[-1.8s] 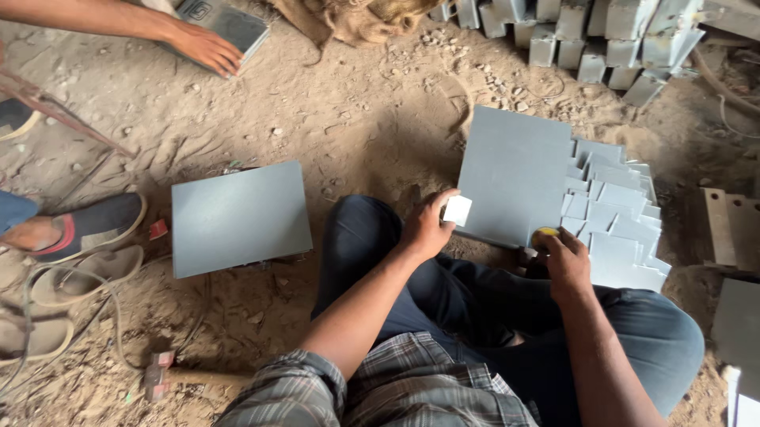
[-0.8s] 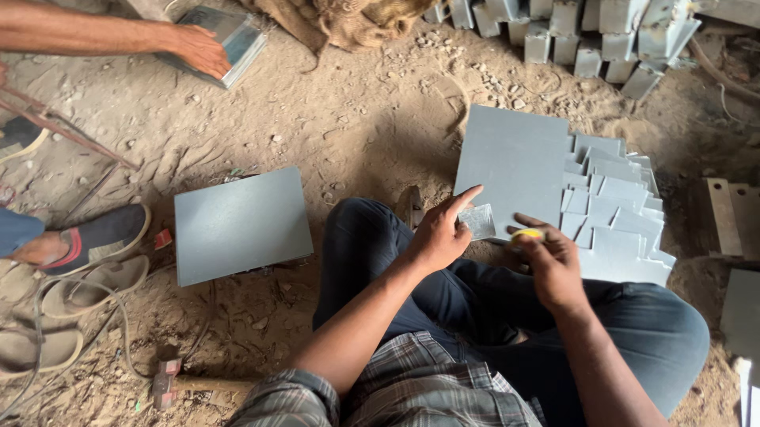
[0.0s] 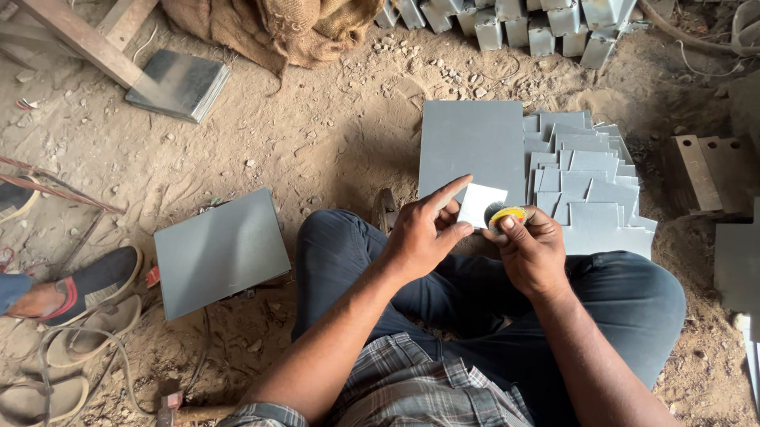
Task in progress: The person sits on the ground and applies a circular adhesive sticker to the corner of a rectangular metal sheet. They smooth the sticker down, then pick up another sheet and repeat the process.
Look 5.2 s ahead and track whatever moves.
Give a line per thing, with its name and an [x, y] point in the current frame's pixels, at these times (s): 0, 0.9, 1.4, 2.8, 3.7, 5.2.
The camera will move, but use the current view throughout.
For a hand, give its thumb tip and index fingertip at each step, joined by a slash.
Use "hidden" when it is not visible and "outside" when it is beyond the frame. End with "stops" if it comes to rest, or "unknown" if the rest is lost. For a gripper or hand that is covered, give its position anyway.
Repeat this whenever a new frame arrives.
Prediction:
small square metal template: [481, 206] [485, 194] [480, 197] [479, 199] [434, 212] [435, 210]
small yellow disc: [507, 219] [532, 206] [529, 208] [529, 210] [509, 213] [432, 198]
left hand: [470, 228]/[468, 176] [472, 220]/[467, 167] [468, 221]/[463, 169] [467, 223]/[463, 173] [434, 224]/[405, 181] [432, 216]/[440, 210]
right hand: [509, 220]/[506, 219] [534, 204]/[528, 206] [531, 207]/[524, 206] [531, 209]/[523, 208] [507, 212]/[503, 213] [427, 199]/[436, 193]

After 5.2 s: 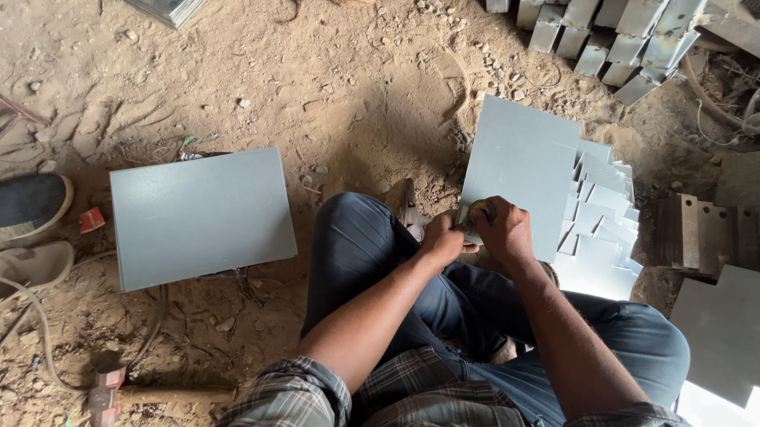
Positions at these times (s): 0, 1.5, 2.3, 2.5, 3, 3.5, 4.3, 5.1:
small square metal template: [469, 221] hidden hidden hidden hidden [485, 223] hidden [487, 225]
small yellow disc: [480, 211] [475, 224] hidden hidden hidden [519, 211] [496, 222] [511, 226]
left hand: [466, 226]/[473, 221] [468, 234]/[484, 223] [472, 234]/[484, 223] [473, 233]/[483, 224] [474, 232]/[489, 228] [475, 227]/[486, 217] [480, 233]/[487, 227] [478, 230]/[486, 220]
right hand: [476, 211]/[484, 206] [479, 213]/[489, 202] [486, 211]/[491, 205] [490, 211]/[496, 206] [481, 216]/[486, 211] [516, 209]/[530, 198] [495, 215]/[498, 208] [510, 222]/[513, 211]

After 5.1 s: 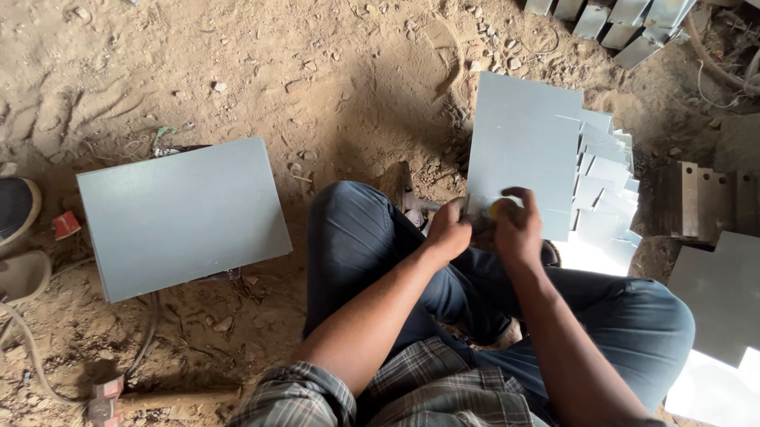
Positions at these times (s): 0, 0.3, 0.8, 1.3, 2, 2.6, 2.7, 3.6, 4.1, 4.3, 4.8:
small square metal template: [479, 210] [479, 209] [476, 208] [477, 207] [472, 215] [483, 219] [481, 218] [568, 239] [573, 248] [573, 248] [566, 246]
small yellow disc: [503, 210] [524, 217] [501, 199] [504, 197] [522, 196] [570, 249] [565, 248] hidden hidden hidden hidden
large rectangular metal sheet: [524, 157] [521, 157] [522, 157] [526, 155] [513, 164] [526, 172] stops
left hand: [470, 215]/[477, 204] [472, 213]/[483, 208] [477, 211]/[486, 210] [479, 211]/[487, 210] [468, 213]/[469, 206] [488, 238]/[481, 187] [481, 238]/[480, 198] [557, 263]/[572, 212] [561, 273]/[579, 216] [561, 273]/[580, 216] [553, 269]/[572, 214]
right hand: [502, 206]/[505, 194] [521, 214]/[528, 203] [490, 193]/[499, 186] [500, 191]/[507, 186] [527, 183]/[536, 180] [560, 243]/[566, 236] [553, 242]/[558, 234] [569, 245]/[557, 239] stops

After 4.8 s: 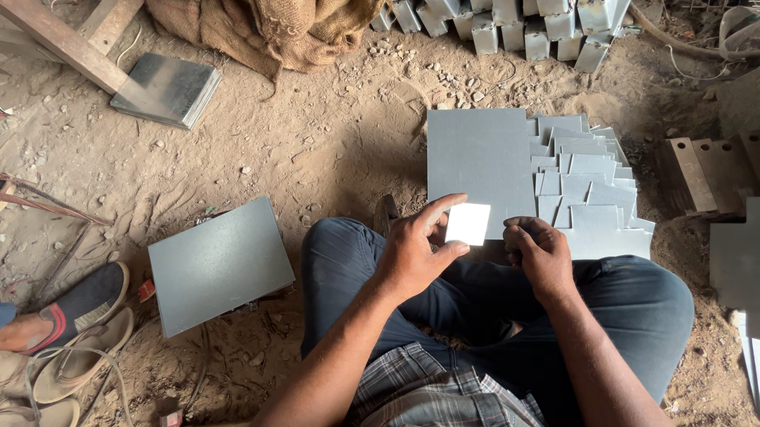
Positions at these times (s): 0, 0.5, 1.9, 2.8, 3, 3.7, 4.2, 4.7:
small square metal template: [468, 224] [443, 223] [439, 223] [429, 213] [434, 215] [432, 216] [444, 227] [445, 228]
left hand: [465, 247]/[463, 196] [442, 242]/[439, 201] [439, 242]/[424, 202] [415, 208]/[422, 219] [419, 211]/[426, 220] [423, 213]/[424, 210] [422, 239]/[438, 216] [444, 245]/[436, 211]
right hand: [511, 228]/[504, 226] [509, 226]/[502, 225] [525, 219]/[568, 196] [526, 222]/[560, 208] [525, 222]/[560, 206] [525, 222]/[559, 206] stops

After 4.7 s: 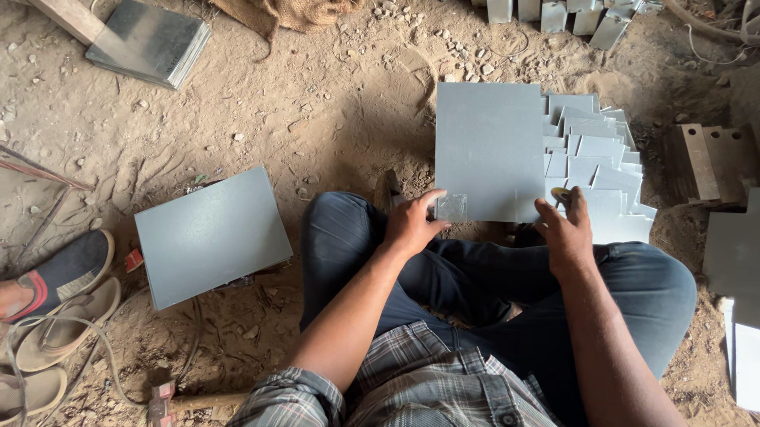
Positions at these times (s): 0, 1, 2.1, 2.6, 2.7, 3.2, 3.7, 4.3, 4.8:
small square metal template: [451, 208] [451, 206] [443, 199] [441, 200] [442, 201] [441, 200] [440, 200] [441, 198] [441, 191]
left hand: [450, 225]/[443, 190] [448, 224]/[441, 186] [437, 214]/[428, 205] [446, 217]/[438, 178] [444, 218]/[436, 181] [443, 216]/[436, 182] [443, 223]/[428, 171] [442, 213]/[429, 191] [440, 207]/[425, 195]

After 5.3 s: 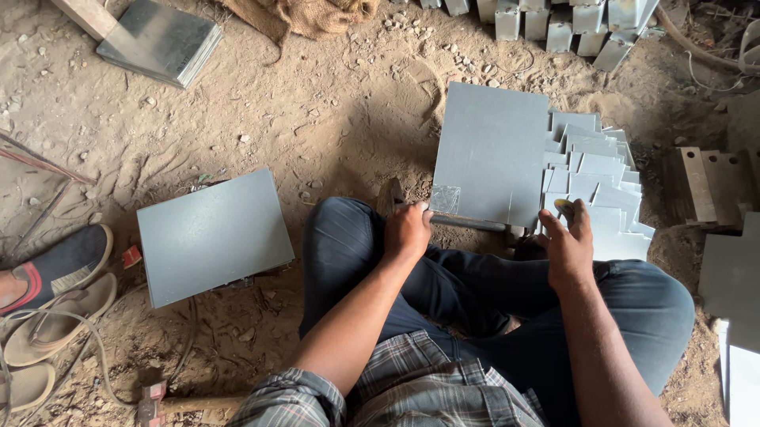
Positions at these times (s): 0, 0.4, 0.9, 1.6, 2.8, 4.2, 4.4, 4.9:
small yellow disc: [564, 206] [539, 202] [507, 197] stops
metal sheet with notched corners: [733, 280] [733, 280] [733, 280] [757, 276] [672, 263] stops
left hand: [431, 211]/[426, 210] [410, 207]/[411, 196] [404, 211]/[405, 198] [391, 212]/[392, 198] [399, 210]/[398, 197] [394, 206]/[390, 193] stops
right hand: [546, 215]/[574, 200] [522, 218]/[517, 212] [558, 217]/[578, 190] outside [666, 272]/[685, 260] [741, 270]/[753, 254] [740, 270]/[750, 255] [747, 268]/[756, 251]

